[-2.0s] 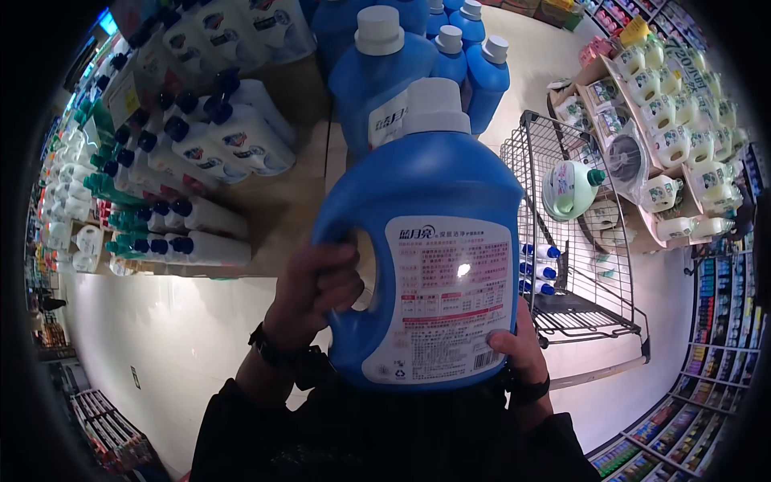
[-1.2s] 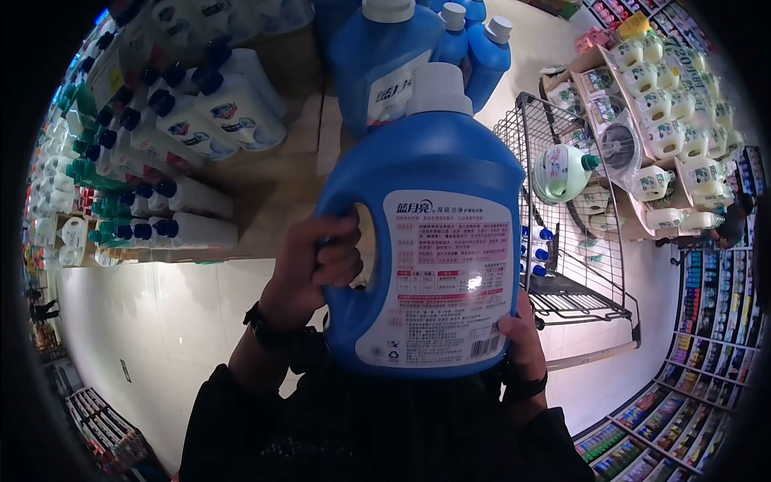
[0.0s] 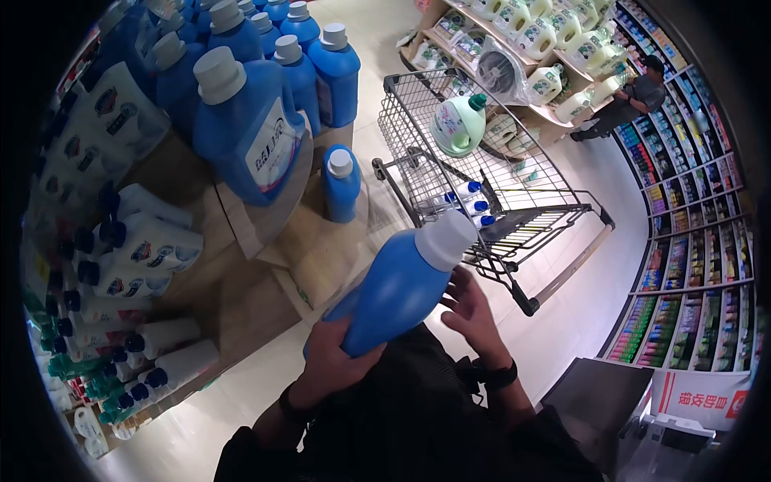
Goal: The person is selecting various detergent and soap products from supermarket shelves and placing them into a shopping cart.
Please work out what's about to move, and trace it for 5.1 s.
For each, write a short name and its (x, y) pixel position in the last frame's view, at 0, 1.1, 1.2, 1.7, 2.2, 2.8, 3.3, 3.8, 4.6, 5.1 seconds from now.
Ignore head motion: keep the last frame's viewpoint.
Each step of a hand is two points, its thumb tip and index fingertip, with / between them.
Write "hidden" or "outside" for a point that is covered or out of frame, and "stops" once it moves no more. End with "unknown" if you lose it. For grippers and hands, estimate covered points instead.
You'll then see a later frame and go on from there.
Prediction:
blue laundry detergent jug with white cap: (393, 289) (528, 187) (538, 172) (530, 190) (524, 215) (510, 219) (499, 220) (494, 221) (489, 214) (498, 203)
left hand: (385, 344)/(378, 326) (572, 206)/(564, 190) (569, 186)/(561, 174) (539, 184)/(539, 178) (528, 210)/(528, 203) (514, 228)/(510, 223) (510, 222)/(499, 214) (509, 222)/(493, 206) (523, 190)/(515, 189) (450, 174)/(446, 179)
right hand: (443, 311)/(452, 259) (620, 176)/(615, 173) (617, 163)/(613, 164) (572, 164)/(577, 168) (556, 185)/(564, 181) (540, 192)/(546, 184) (526, 196)/(533, 192) (520, 205)/(528, 206) (511, 200)/(520, 203) (525, 179)/(530, 184)

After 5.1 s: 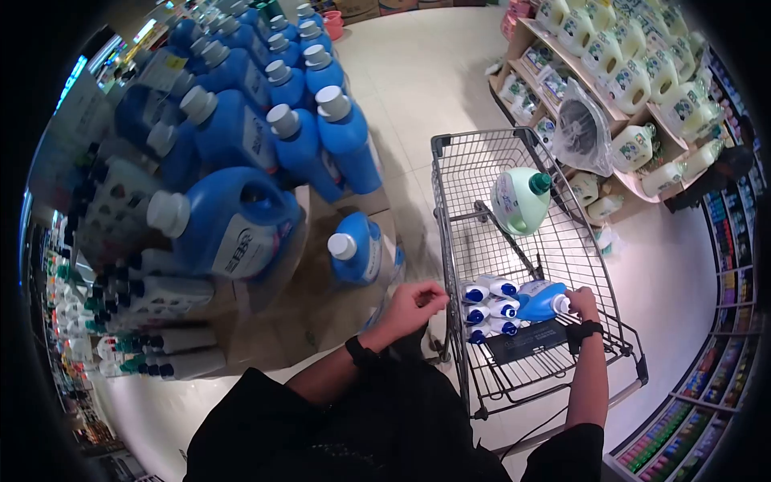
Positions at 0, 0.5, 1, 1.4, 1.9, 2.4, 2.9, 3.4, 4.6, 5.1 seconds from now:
blue laundry detergent jug with white cap: (359, 249) (359, 249) (357, 244) (360, 248) (374, 258) (375, 288) (388, 298) (423, 334) (449, 368) (451, 321)
left hand: (439, 300)/(435, 303) (363, 333)/(352, 327) (372, 258)/(342, 236) (352, 275)/(345, 233) (362, 274)/(344, 247) (362, 291)/(355, 265) (360, 318)/(360, 293) (355, 341)/(368, 316) (405, 341)/(415, 325) (459, 371)/(457, 357)
right hand: (567, 292)/(573, 298) (617, 346)/(612, 334) (459, 396)/(455, 387) (412, 284)/(416, 272) (388, 243)/(387, 228) (396, 272)/(398, 270) (414, 293)/(411, 295) (493, 342)/(483, 362) (435, 404)/(440, 403) (406, 382)/(426, 357)

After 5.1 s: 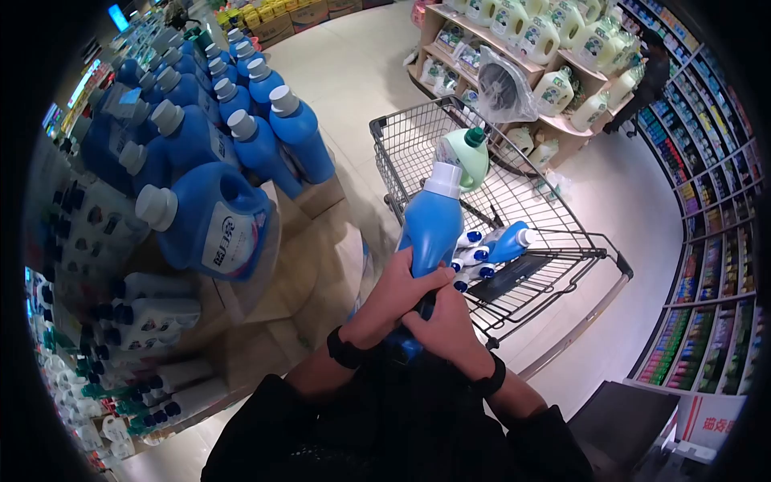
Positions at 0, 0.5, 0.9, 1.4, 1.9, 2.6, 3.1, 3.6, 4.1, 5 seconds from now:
blue laundry detergent jug with white cap: (429, 247) (433, 257) (402, 264) (406, 279) (407, 280) (408, 278) (412, 278) (414, 282) (414, 271) (525, 217)
left hand: (452, 274)/(446, 268) (418, 308)/(403, 288) (321, 256)/(306, 268) (334, 253)/(319, 268) (339, 256)/(322, 268) (341, 251)/(328, 265) (344, 251)/(331, 264) (347, 256)/(335, 270) (402, 325)/(394, 305) (526, 252)/(514, 237)
right hand: (409, 310)/(418, 282) (452, 308)/(451, 255) (449, 352)/(448, 286) (457, 338)/(456, 294) (458, 342)/(457, 295) (466, 331)/(459, 289) (470, 334)/(463, 291) (469, 341)/(464, 298) (464, 325)/(472, 275) (558, 178)/(563, 179)

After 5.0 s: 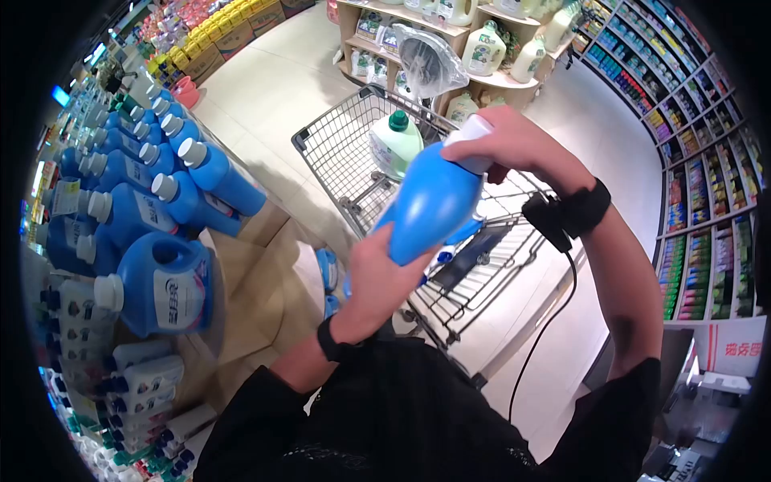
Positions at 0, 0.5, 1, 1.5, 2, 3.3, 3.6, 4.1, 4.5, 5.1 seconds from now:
blue laundry detergent jug with white cap: (465, 230) (465, 230) (465, 230) (465, 230) (465, 230) (465, 230) (457, 225) (461, 214) (438, 197) (412, 163)
blue laundry detergent jug with white cap: (428, 208) (434, 143) (440, 165) (433, 177) (433, 182) (464, 215) (444, 216) (437, 197) (406, 171) (378, 132)
wire shopping cart: (422, 217) (422, 217) (422, 217) (422, 217) (422, 217) (467, 238) (441, 234) (436, 208) (400, 178) (365, 129)
left hand: (433, 249)/(419, 235) (474, 181)/(472, 180) (465, 195)/(461, 192) (448, 198)/(435, 198) (445, 203)/(431, 195) (513, 378)/(520, 348) (495, 375)/(497, 357) (497, 358)/(499, 341) (473, 332)/(476, 313) (445, 271)/(451, 243)
right hand: (448, 154)/(466, 150) (457, 139)/(457, 114) (455, 167)/(455, 147) (445, 185)/(450, 167) (443, 190)/(450, 175) (534, 315)/(533, 318) (546, 299)/(547, 300) (547, 274)/(552, 278) (525, 244)/(530, 249) (495, 182)/(501, 191)

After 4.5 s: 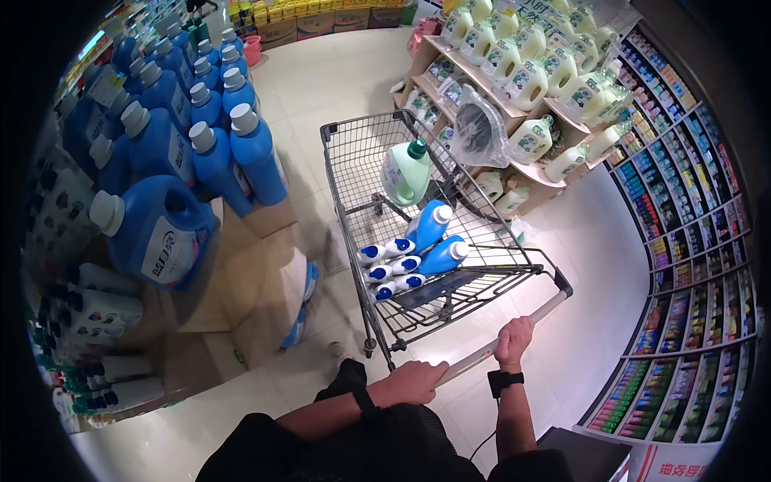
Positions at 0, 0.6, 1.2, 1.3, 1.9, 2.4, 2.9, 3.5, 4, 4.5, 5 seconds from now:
blue laundry detergent jug with white cap: (441, 258) (430, 221) (429, 197) (428, 192) (409, 164) (394, 145) (377, 127) (375, 110) (376, 103) (380, 96) (380, 96)
blue laundry detergent jug with white cap: (428, 228) (417, 185) (419, 162) (419, 159) (398, 135) (379, 120) (363, 108) (360, 97) (360, 95) stops
wire shopping cart: (424, 234) (410, 190) (409, 160) (410, 156) (388, 132) (370, 113) (354, 101) (352, 89) (354, 86) (356, 96) (358, 95)
left hand: (431, 389)/(440, 373) (428, 328)/(442, 306) (417, 272)/(410, 269) (415, 264)/(406, 259) (393, 204)/(386, 202) (375, 166)/(365, 164) (363, 133)/(356, 131) (387, 101)/(378, 102) (398, 94)/(394, 78) (319, 134)/(303, 139) (273, 177)/(240, 191)
right hand: (505, 329)/(507, 335) (499, 267)/(501, 276) (477, 214)/(482, 220) (474, 208)/(480, 215) (450, 158)/(454, 166) (424, 129)/(429, 135) (408, 104)/(411, 109) (412, 80)/(415, 84) (418, 73)/(421, 77) (426, 69)/(429, 73) (430, 68)/(430, 69)

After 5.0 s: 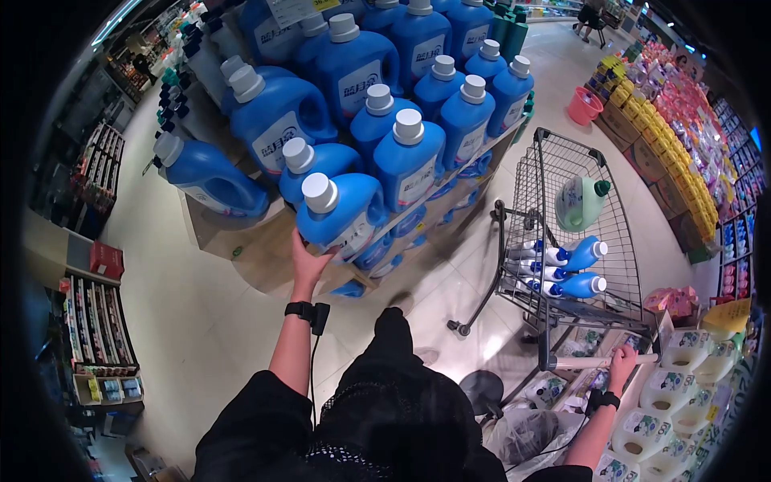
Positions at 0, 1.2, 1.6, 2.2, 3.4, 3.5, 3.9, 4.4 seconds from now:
blue laundry detergent jug with white cap: (342, 214) (335, 228) (332, 229) (345, 180) (453, 232) (455, 230) (471, 208) (491, 221)
left hand: (336, 248)/(305, 221) (327, 255)/(314, 232) (331, 263)/(321, 244) (325, 253)/(321, 212) (395, 205)/(419, 229) (407, 218)/(424, 233) (435, 219)/(440, 214) (505, 241)/(501, 243)
right hand: (618, 351)/(617, 350) (363, 208)/(365, 192) (350, 208)/(357, 198) (416, 179)/(418, 159) (530, 229)/(517, 233) (532, 225)/(524, 234) (454, 217)/(463, 215) (483, 264)/(488, 248)

